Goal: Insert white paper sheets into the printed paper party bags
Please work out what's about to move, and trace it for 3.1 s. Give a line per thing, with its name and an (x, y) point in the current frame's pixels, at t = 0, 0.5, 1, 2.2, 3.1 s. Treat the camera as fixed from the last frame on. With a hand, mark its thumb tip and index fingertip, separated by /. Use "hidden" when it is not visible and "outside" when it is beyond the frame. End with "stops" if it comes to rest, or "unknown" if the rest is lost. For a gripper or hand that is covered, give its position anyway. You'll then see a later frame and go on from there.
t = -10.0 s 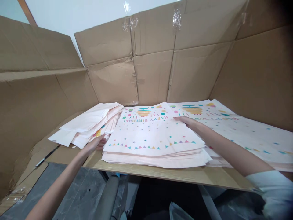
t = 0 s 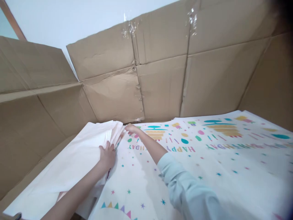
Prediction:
stack of printed birthday bags: (144, 174) (178, 211) (162, 191) (165, 202) outside
flat printed birthday bag: (238, 156) (238, 156) (238, 156) outside (166, 172)
loose pile of folded paper bags: (69, 171) (67, 183) stops
left hand: (112, 153)/(116, 152) outside outside outside/(175, 207) unknown

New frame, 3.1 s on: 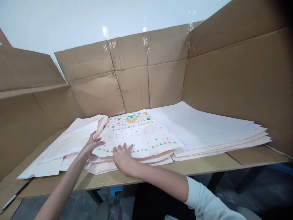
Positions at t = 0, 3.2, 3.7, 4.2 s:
right hand: (118, 158)/(116, 151) (85, 139)/(93, 132) (78, 136)/(81, 126) unknown

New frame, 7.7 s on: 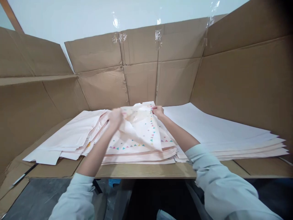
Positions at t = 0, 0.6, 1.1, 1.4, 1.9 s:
folded printed birthday bag: (140, 125) (104, 120) (109, 136) (114, 135) (119, 134)
right hand: (153, 111)/(152, 109) (135, 122)/(134, 124) (139, 126)/(139, 125) (143, 127)/(143, 124) (143, 128)/(140, 115)

